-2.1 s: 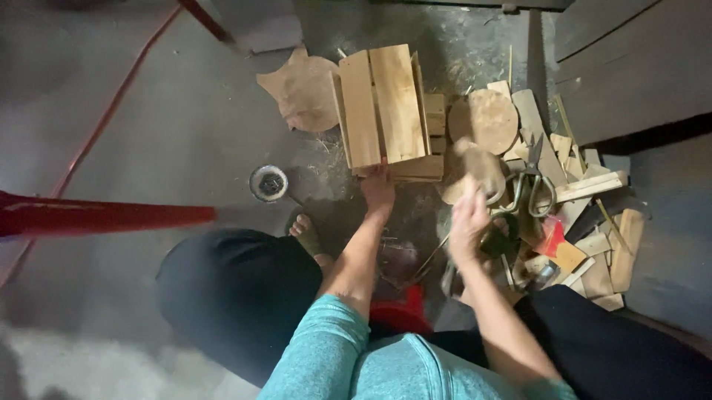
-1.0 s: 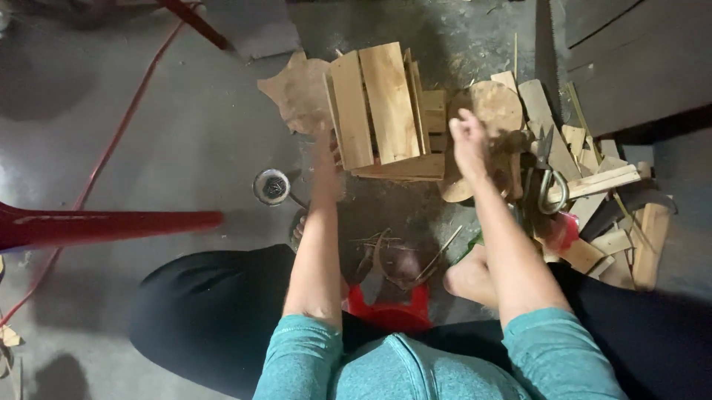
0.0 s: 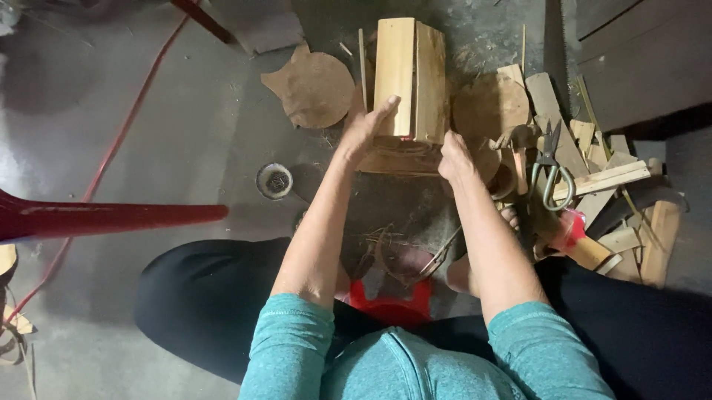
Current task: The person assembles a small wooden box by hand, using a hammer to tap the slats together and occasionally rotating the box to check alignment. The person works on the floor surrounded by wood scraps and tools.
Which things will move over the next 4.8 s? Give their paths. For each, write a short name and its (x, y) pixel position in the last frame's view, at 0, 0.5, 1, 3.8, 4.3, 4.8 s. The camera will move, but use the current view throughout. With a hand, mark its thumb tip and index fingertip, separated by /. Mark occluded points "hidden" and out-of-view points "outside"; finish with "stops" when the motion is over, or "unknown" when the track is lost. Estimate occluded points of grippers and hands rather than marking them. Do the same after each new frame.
slatted wooden box: (403, 84) (396, 88) (399, 81) (399, 126) stops
left hand: (362, 85)/(375, 84) (387, 102)/(354, 100) (353, 106)/(368, 116) unknown
right hand: (452, 134)/(444, 139) (440, 110)/(440, 118) (469, 84)/(450, 74) (400, 201)/(399, 199) (444, 176)/(446, 175) (442, 132)/(456, 141)

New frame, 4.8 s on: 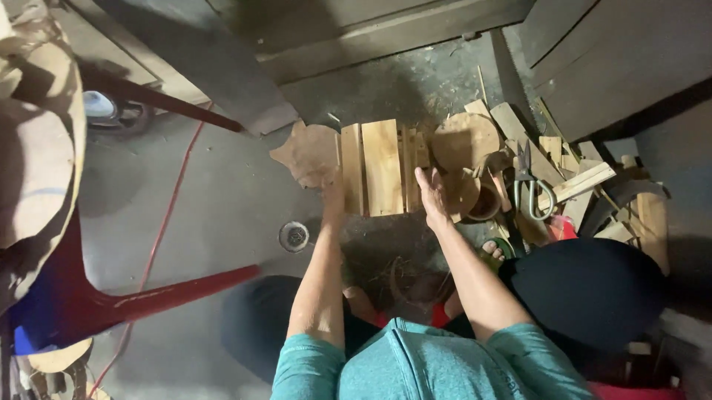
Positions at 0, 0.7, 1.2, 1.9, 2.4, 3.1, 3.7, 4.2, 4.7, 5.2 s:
slatted wooden box: (382, 169) (383, 155) (386, 146) (374, 161) (380, 148) (375, 139) (377, 158) (378, 160) (382, 162) (389, 163)
left hand: (338, 167)/(326, 175) (363, 153)/(347, 159) (352, 148)/(360, 150) (336, 153)/(340, 143) (340, 153)/(340, 135) (339, 167)/(346, 158) (352, 180)/(343, 152) (352, 175)/(340, 155) (359, 171)/(355, 156) (372, 169)/(362, 169)
right hand: (417, 168)/(434, 170) (415, 164)/(418, 166) (434, 138)/(446, 143) (426, 140)/(416, 128) (437, 140)/(465, 153) (403, 166)/(415, 142) (412, 190)/(427, 173) (420, 173)/(424, 176) (403, 171)/(412, 171) (421, 171)/(426, 167)

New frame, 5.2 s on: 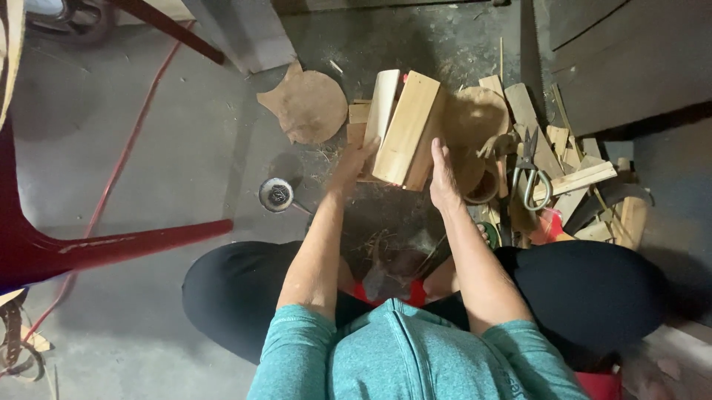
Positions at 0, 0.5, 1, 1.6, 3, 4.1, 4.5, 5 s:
slatted wooden box: (407, 129) (422, 131) (455, 114) (427, 118) (411, 111) (392, 104) (396, 111) (405, 108)
left hand: (392, 132)/(375, 131) (406, 165)/(380, 130) (431, 190)/(418, 114) (409, 171)/(406, 139) (359, 130)/(380, 121) (374, 147)/(363, 142) (368, 155)/(364, 152) (389, 155)/(384, 153)
right hand: (436, 143)/(438, 140) (449, 131)/(454, 124) (500, 94)/(503, 69) (506, 117)/(490, 87) (420, 137)/(432, 105) (384, 148)/(389, 115) (397, 154)/(395, 128) (429, 175)/(425, 174)

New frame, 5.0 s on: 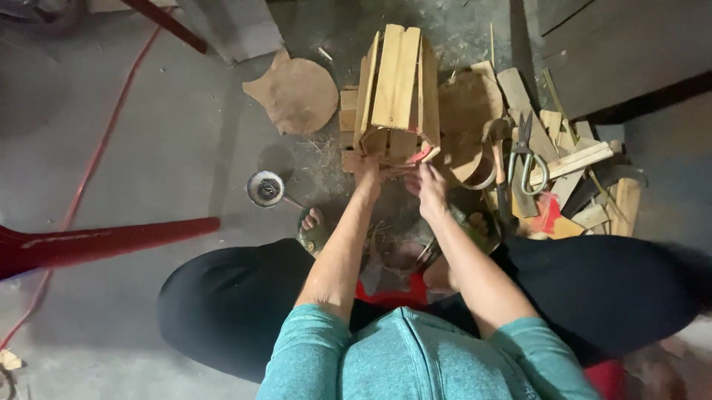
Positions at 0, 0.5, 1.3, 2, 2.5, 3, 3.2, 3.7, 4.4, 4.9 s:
slatted wooden box: (397, 96) (402, 96) (396, 98) (383, 94) (387, 94) (402, 93) (410, 98) stops
claw hammer: (501, 174) (501, 174) (501, 174) (501, 174) (501, 174) (501, 174) (501, 174) (503, 171) (517, 167) (446, 220)
left hand: (383, 144)/(377, 143) (378, 147)/(371, 144) (378, 151)/(378, 151) (384, 144)/(380, 145) (385, 147)/(383, 148) (387, 144)/(381, 146) (392, 149)/(390, 149) (386, 150)/(375, 146) (390, 145)/(377, 144) (392, 146)/(380, 149)
right hand: (423, 164)/(420, 163) (414, 161)/(412, 160) (414, 158)/(413, 159) (415, 153)/(417, 153) (420, 156)/(422, 155) (418, 158)/(418, 156) (439, 164)/(437, 164) (502, 170)/(508, 157) (511, 170)/(507, 177) (448, 219)/(433, 221)

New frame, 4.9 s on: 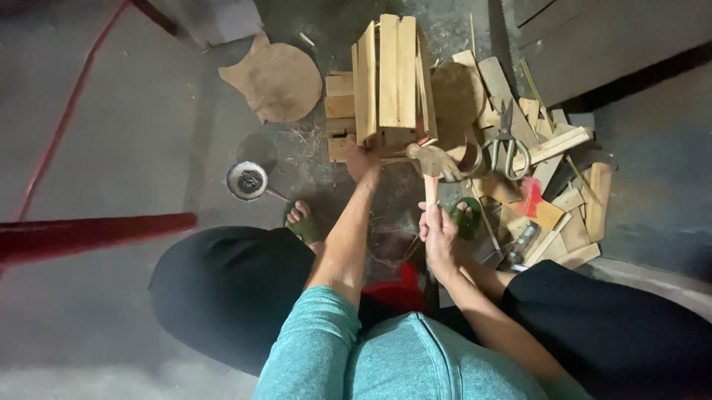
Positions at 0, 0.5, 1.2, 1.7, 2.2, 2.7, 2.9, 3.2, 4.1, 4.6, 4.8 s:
slatted wooden box: (394, 84) (392, 85) (391, 84) (391, 79) (376, 69) (358, 67) (347, 64) (339, 66) (350, 69) (378, 76) (381, 83)
claw hammer: (432, 207) (417, 197) (416, 196) (446, 189) (510, 162) (496, 187) (503, 180) stops
left hand: (376, 135)/(364, 140) (373, 136)/(362, 140) (370, 136)/(364, 141) (372, 131)/(366, 132) (373, 125)/(370, 119) (361, 117)/(361, 119) (353, 114)/(353, 114) (349, 118)/(348, 114) (355, 119)/(354, 115) (365, 131)/(357, 118) (358, 135)/(351, 121)
right hand: (435, 205)/(419, 208) (416, 197)/(409, 198) (417, 197)/(409, 203) (450, 191)/(435, 189) (503, 161)/(511, 160) (495, 180)/(504, 176) (493, 143)/(498, 132) (398, 121)/(400, 99) (392, 130)/(397, 109) (399, 146)/(400, 137) (457, 146)/(458, 133)

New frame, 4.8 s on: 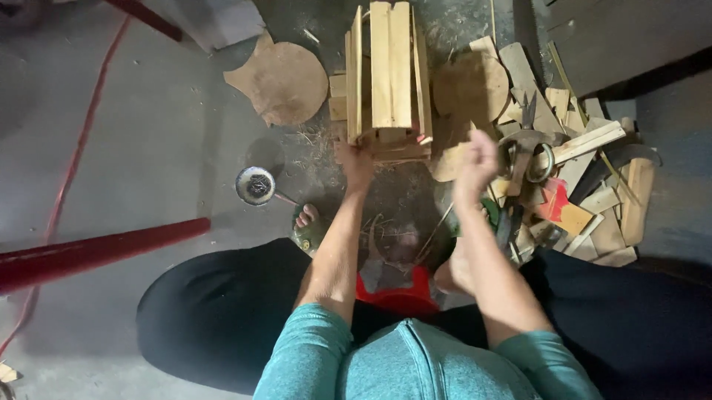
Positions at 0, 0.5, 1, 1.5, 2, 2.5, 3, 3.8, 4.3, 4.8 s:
slatted wooden box: (388, 78) (388, 77) (385, 81) (383, 80) (384, 75) (384, 73) (384, 75) (359, 58) (355, 55) (398, 90)
claw hammer: (516, 182) (518, 180) (523, 185) (469, 194) (417, 194) (421, 189) (452, 195) (517, 177) (511, 185) (511, 185)
left hand: (365, 135)/(357, 120) (357, 134)/(358, 128) (362, 134)/(357, 124) (358, 131)/(360, 132) (354, 134)/(352, 122) (362, 130)/(358, 126) (361, 131)/(353, 123) (352, 118)/(342, 111) (366, 112)/(368, 113) (401, 137)/(385, 121)
right hand: (470, 146)/(471, 131) (508, 187)/(528, 177) (514, 186)/(531, 178) (464, 179)/(455, 201) (412, 187)/(413, 182) (413, 185)/(413, 178) (446, 185)/(446, 185) (516, 170)/(536, 164) (442, 107)/(443, 94) (440, 101)/(464, 84)

